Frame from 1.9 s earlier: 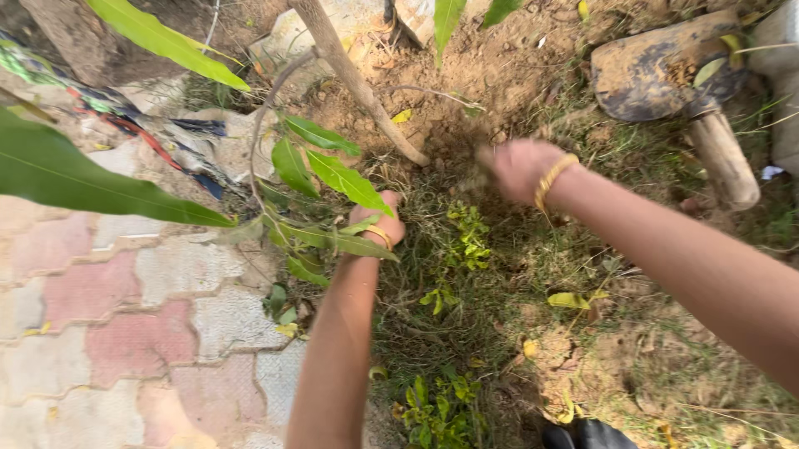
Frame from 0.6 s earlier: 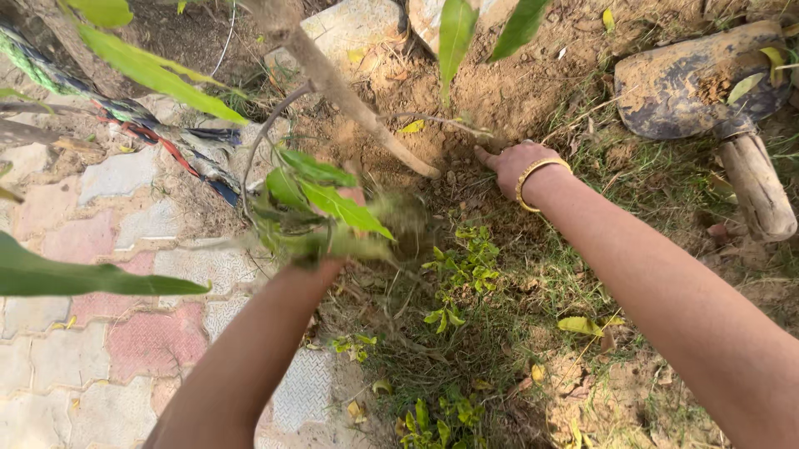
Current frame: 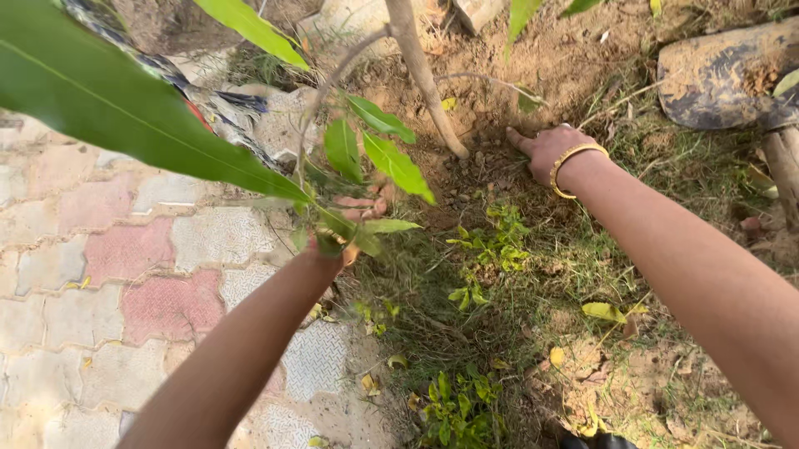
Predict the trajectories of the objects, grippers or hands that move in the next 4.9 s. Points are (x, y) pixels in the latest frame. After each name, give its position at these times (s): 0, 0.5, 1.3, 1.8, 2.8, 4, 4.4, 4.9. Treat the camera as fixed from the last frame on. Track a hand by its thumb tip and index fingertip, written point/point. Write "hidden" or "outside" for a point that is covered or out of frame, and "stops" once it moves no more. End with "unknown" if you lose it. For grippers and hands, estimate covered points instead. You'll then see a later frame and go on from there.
clump of pulled grass and weeds: (356, 206) (405, 253) (621, 149) (572, 153) outside outside outside outside
left hand: (373, 220)/(369, 210) (380, 256)/(385, 220) (556, 195)/(526, 111) (457, 204)/(445, 166) (463, 216)/(474, 180) (465, 218)/(472, 176) (465, 218)/(474, 177) (469, 212)/(481, 171)
right hand: (541, 158)/(509, 128) (545, 160)/(514, 128) (553, 157)/(581, 145) (591, 168)/(579, 96) outside outside outside (580, 125)/(591, 128)

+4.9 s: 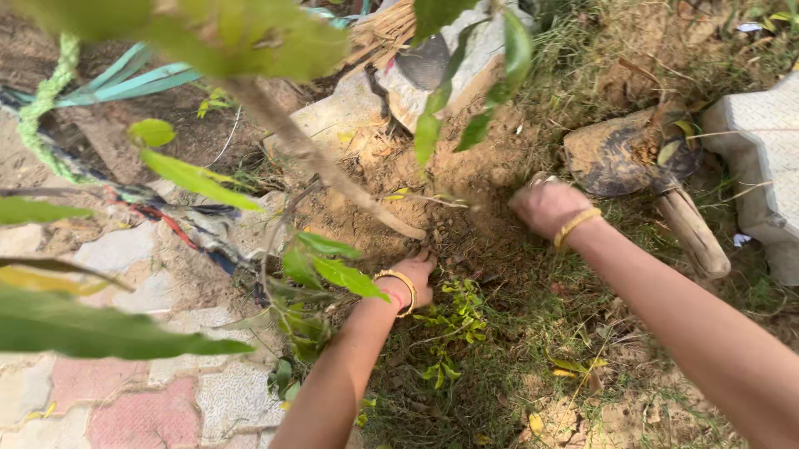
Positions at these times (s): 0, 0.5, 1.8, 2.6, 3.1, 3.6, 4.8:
left hand: (429, 292)/(436, 252) (488, 226)/(459, 195) (459, 236)/(456, 226) (432, 238)/(425, 235) (426, 263)/(427, 254) (438, 258)/(439, 280) (461, 230)/(449, 230)
right hand: (512, 207)/(524, 208) (493, 186)/(497, 184) (493, 199)/(499, 193) (491, 208)/(499, 188) (493, 209)/(500, 190) (485, 235)/(469, 222) (473, 248)/(471, 220)

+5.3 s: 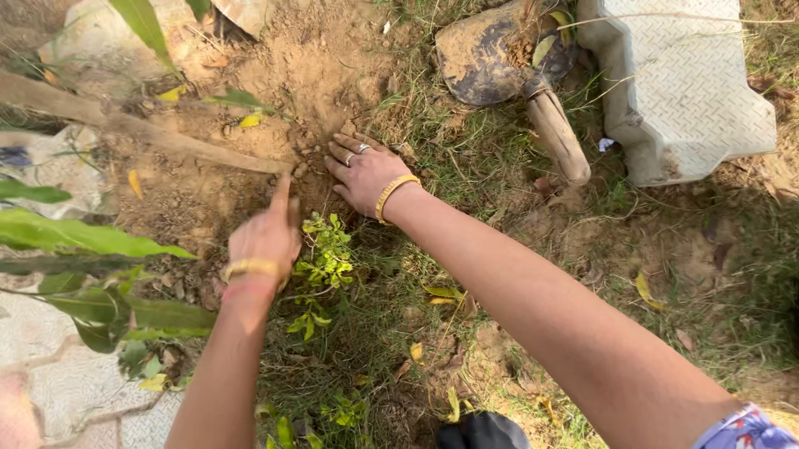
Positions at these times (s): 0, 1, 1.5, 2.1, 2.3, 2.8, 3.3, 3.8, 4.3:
left hand: (291, 213)/(283, 190) (266, 202)/(260, 193) (240, 219)/(235, 212) (275, 261)/(269, 260) (283, 181)/(273, 182) (333, 175)/(309, 171) (374, 222)/(364, 190) (388, 243)/(369, 196) (331, 171)/(324, 176)
right hand: (333, 188)/(327, 157) (336, 188)/(330, 160) (339, 190)/(330, 161) (337, 191)/(328, 162) (338, 191)/(332, 161) (350, 185)/(333, 158) (348, 133)/(335, 131) (342, 136)/(335, 138) (336, 141)/(330, 142)

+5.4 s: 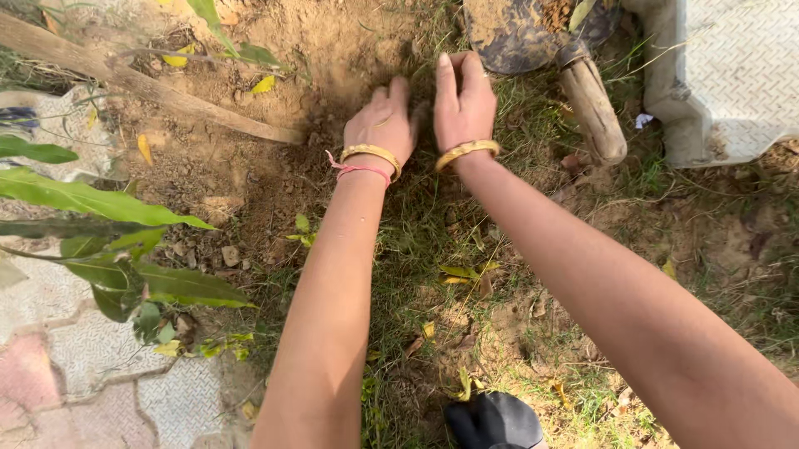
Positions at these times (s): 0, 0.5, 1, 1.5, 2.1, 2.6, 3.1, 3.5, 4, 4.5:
left hand: (412, 114)/(398, 96) (344, 136)/(333, 144) (299, 145)/(289, 134) (342, 154)/(339, 151) (359, 178)/(349, 164) (304, 161)/(318, 171) (289, 174)/(268, 155) (297, 200)/(288, 199) (305, 166)/(313, 167) (334, 140)/(325, 131)
right hand: (446, 58)/(446, 70) (416, 82)/(423, 79) (372, 138)/(353, 109) (379, 136)/(358, 93) (379, 138)/(362, 105) (375, 137)/(361, 105) (386, 141)/(369, 109) (382, 143)/(372, 119) stops

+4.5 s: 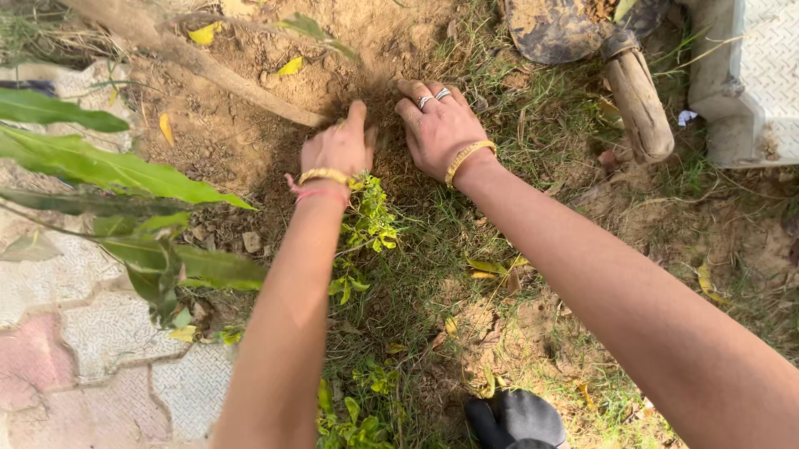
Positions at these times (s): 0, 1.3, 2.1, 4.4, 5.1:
left hand: (366, 129)/(357, 120) (256, 141)/(255, 113) (294, 74)/(285, 45) (270, 75)/(267, 53) (299, 36)/(290, 40)
right hand: (412, 130)/(404, 103) (383, 135)/(363, 98) stops

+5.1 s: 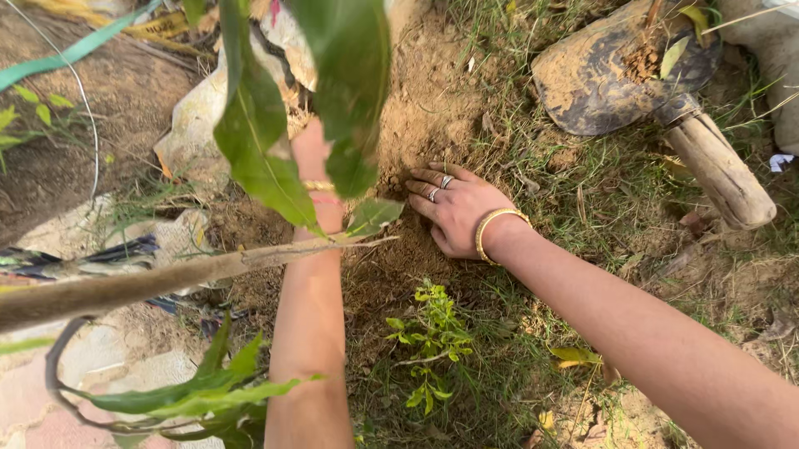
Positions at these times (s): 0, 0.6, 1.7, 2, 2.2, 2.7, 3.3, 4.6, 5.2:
left hand: (348, 124)/(341, 128) (322, 159)/(313, 158) (345, 268)/(338, 263) (280, 187)/(270, 182) (305, 194)/(285, 181) (298, 197)/(303, 210) (312, 215)/(309, 214) (247, 218)/(248, 228) (375, 262)/(383, 266)

